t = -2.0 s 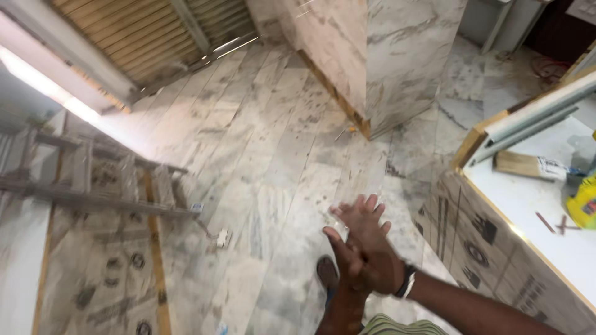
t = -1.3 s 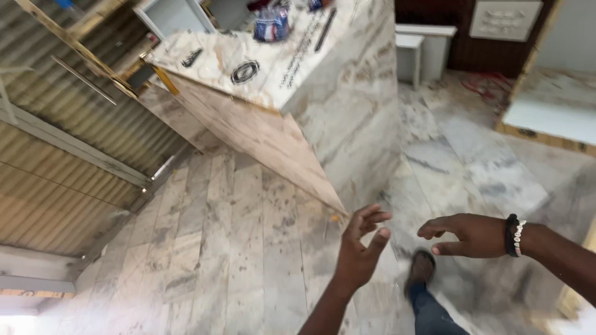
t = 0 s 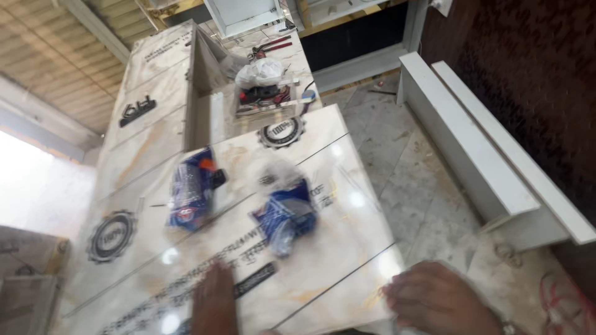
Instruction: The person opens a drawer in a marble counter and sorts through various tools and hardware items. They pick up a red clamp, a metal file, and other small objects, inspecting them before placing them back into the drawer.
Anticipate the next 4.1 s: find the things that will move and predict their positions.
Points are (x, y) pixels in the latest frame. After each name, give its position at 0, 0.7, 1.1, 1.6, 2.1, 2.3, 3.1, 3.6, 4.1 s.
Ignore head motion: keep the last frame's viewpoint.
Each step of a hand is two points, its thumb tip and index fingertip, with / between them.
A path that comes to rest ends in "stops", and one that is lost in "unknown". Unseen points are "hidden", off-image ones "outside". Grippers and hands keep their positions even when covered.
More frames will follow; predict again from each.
red-handled pincers: (270, 46) (270, 46) (270, 46) (270, 46) (270, 36) (275, 31) (294, 101) (292, 72) (266, 37)
bundle of white string with a weight: hidden (252, 47) (252, 47) (252, 47) (252, 47) (252, 47) (254, 44) (255, 34) outside
left hand: (233, 296)/(224, 268) (461, 197)/(449, 154) (401, 79)/(403, 81) (310, 113)/(309, 118) (309, 74)/(305, 81) (300, 52)/(295, 62) (277, 102)/(281, 98) (275, 71)/(279, 74) (253, 27)/(252, 34)
right hand: (397, 322)/(394, 306) (449, 193)/(429, 177) (445, 113)/(444, 110) (297, 54)/(291, 41) (268, 36)/(272, 45) (290, 43)/(287, 43) (266, 53)/(255, 53) (248, 36)/(248, 37) outside/(250, 1)

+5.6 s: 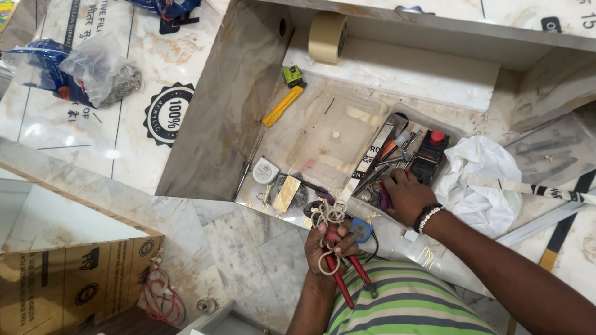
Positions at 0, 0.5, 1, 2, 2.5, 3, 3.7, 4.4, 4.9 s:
red-handled pincers: (343, 261) (346, 256) (349, 251) (350, 249) (350, 252) (356, 267) (350, 268) (361, 253) (394, 192)
bundle of white string with a weight: (331, 223) (333, 221) (340, 214) (335, 214) (335, 216) (344, 243) (342, 244) (353, 221) (418, 128)
red lever cap with brass wheel: (385, 195) (422, 179) (358, 221) (363, 228) (364, 229) hidden hidden hidden hidden
black hand plane with red knob: (428, 158) (428, 158) (428, 158) (417, 173) (414, 159) (356, 216) (353, 229) (366, 211) (432, 164)
left hand: (320, 225)/(337, 222) (331, 218)/(355, 212) (333, 222)/(356, 210) (338, 214)/(362, 198) (336, 217)/(355, 206) (328, 205)/(358, 194) (320, 221)/(352, 203) (338, 190)/(369, 192) (420, 148)/(408, 143)
right hand: (387, 211)/(383, 178) (440, 177)/(412, 161) (370, 264)/(356, 220) (405, 167)/(412, 139) (400, 166)/(408, 133) (359, 242)/(351, 205) (388, 178)/(385, 156) (405, 154)/(408, 151) (413, 199)/(425, 171)

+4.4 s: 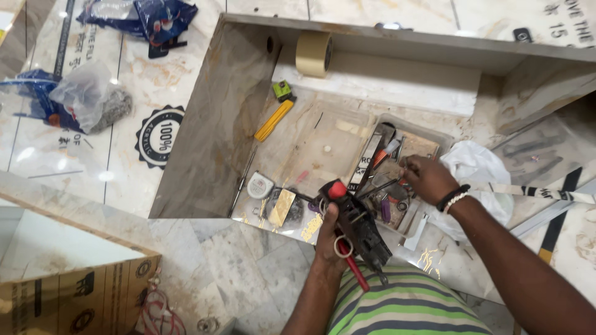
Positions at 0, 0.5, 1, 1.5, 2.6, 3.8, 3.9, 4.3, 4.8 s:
red-handled pincers: (356, 270) (386, 205) (397, 195) (406, 189) (406, 189) (418, 164) (425, 158) (473, 114) (509, 170)
bundle of white string with a weight: (341, 244) (402, 145) (433, 136) (433, 136) (433, 136) (426, 151) (426, 152) (412, 180) (401, 184)
black hand plane with red knob: (358, 227) (421, 177) (432, 177) stops
long white strip: (553, 212) (553, 212) (553, 212) (553, 212) (537, 191) (582, 203) stops
left hand: (331, 205)/(362, 205) (409, 159)/(398, 154) (407, 195)/(394, 149) (373, 195)/(366, 163) (360, 191)/(355, 203) (405, 160)/(401, 151) (408, 155)/(410, 149) (396, 195)/(384, 199) (380, 181)/(366, 155)
right hand: (395, 165)/(398, 161) (406, 209)/(416, 181) (416, 182)/(417, 172) (369, 157)/(384, 121) (540, 157)/(528, 154) (414, 180)/(424, 151) (419, 186)/(436, 158) (474, 144)/(510, 122) (521, 189)/(538, 168)

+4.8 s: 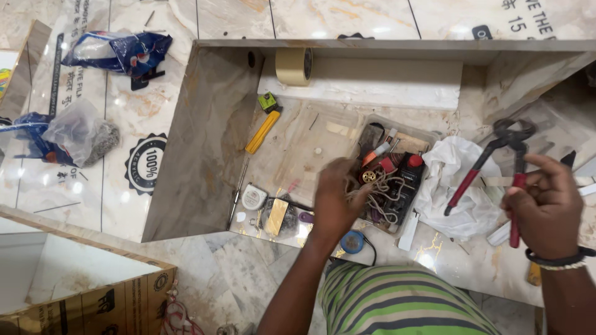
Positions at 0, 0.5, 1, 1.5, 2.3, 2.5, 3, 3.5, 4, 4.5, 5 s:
red-handled pincers: (498, 169) (477, 185) (471, 188) stops
red lever cap with brass wheel: (377, 171) (377, 171) (379, 168) (382, 164) (447, 244) (437, 234) stops
black hand plane with red knob: (407, 184) (388, 164) (404, 183) (311, 212) (325, 224) (332, 236) (343, 263) (345, 270) (317, 250) (311, 255) (317, 254)
orange plane blade: hidden hidden hidden hidden (408, 176) (408, 176) (408, 176) (408, 176) (408, 176) (411, 178) (440, 177)
left hand: (369, 190)/(353, 165) (421, 150)/(415, 144) (410, 183)/(411, 161) (309, 182)/(321, 168) (339, 200)/(351, 200) (337, 209)/(351, 209) (326, 230)/(346, 223) (329, 230)/(347, 224) (319, 212)/(341, 210) (318, 226)/(338, 222) (323, 219)/(340, 218)
right hand: (513, 187)/(529, 165) (476, 195)/(493, 168) (453, 211)/(465, 164) (380, 172)/(374, 161) (448, 243)/(458, 231) (434, 199)/(435, 185) (400, 170)/(394, 168) (412, 150)/(412, 144) (405, 169)/(402, 153) (411, 184)/(401, 163) (415, 169)/(425, 167)

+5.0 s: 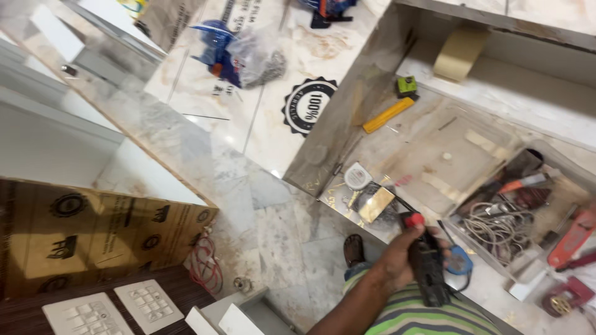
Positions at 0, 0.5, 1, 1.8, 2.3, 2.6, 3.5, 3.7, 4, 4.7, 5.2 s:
black hand plane with red knob: (426, 259) (428, 266) (439, 266) (457, 242) (469, 243) (475, 257) (468, 278) (460, 269) (461, 272) (456, 269) (451, 266)
orange plane blade: (575, 234) outside (479, 324) (478, 295) (479, 294) (480, 302) (472, 319) (466, 312) (465, 315) (463, 312) (461, 308)
left hand: (420, 225)/(436, 231) (408, 228)/(441, 241) (415, 243)/(455, 244) (425, 230)/(470, 224) (436, 235)/(485, 224) (499, 283)/(501, 243) (471, 298)/(478, 261) (467, 287)/(474, 261) (468, 292)/(472, 262) (464, 291)/(470, 272) (462, 286)/(467, 268)
right hand: (540, 214)/(553, 217) outside (475, 330)/(460, 330) (494, 322)/(487, 285) (490, 318)/(483, 286) (478, 324)/(485, 295) (470, 332)/(478, 319) (461, 324)/(472, 317) (459, 326)/(471, 321) (460, 325)/(469, 324) (455, 316)/(469, 319)

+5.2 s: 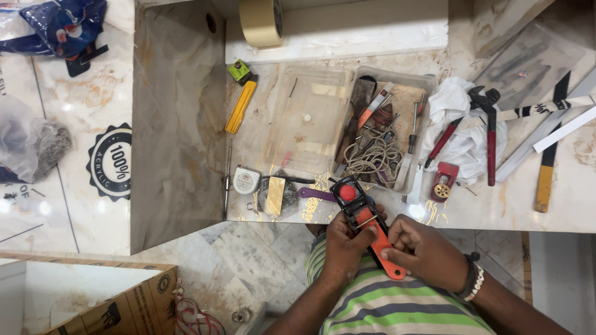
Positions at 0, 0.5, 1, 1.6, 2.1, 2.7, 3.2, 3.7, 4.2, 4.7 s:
red lever cap with brass wheel: (443, 182) (443, 179) (452, 176) hidden hidden (429, 192) (421, 188) (421, 185) (421, 183) (402, 206)
black hand plane with red knob: (359, 214) (355, 202) (343, 178) (350, 193) (354, 199) (355, 173) (360, 169) (359, 169) (358, 169) (366, 177)
orange plane blade: (381, 246) (373, 228) (363, 200) (361, 206) (364, 212) (379, 200) (386, 194) (385, 193) (383, 193) (390, 207)
left hand: (374, 227)/(372, 208) (364, 211)/(363, 196) (354, 187)/(353, 170) (367, 203)/(365, 185) (366, 209)/(362, 193) (368, 184)/(368, 167) (374, 177)/(374, 162) (374, 177)/(374, 162) (364, 174)/(370, 163) (347, 174)/(368, 166)
right hand: (382, 254)/(394, 248) (423, 198)/(430, 172) (451, 178)/(450, 164) (449, 203)/(427, 196) (441, 215)/(419, 207) (449, 195)/(420, 175) (443, 192)/(415, 176) (442, 189)/(418, 171) (440, 191)/(417, 171) (401, 221)/(403, 193)

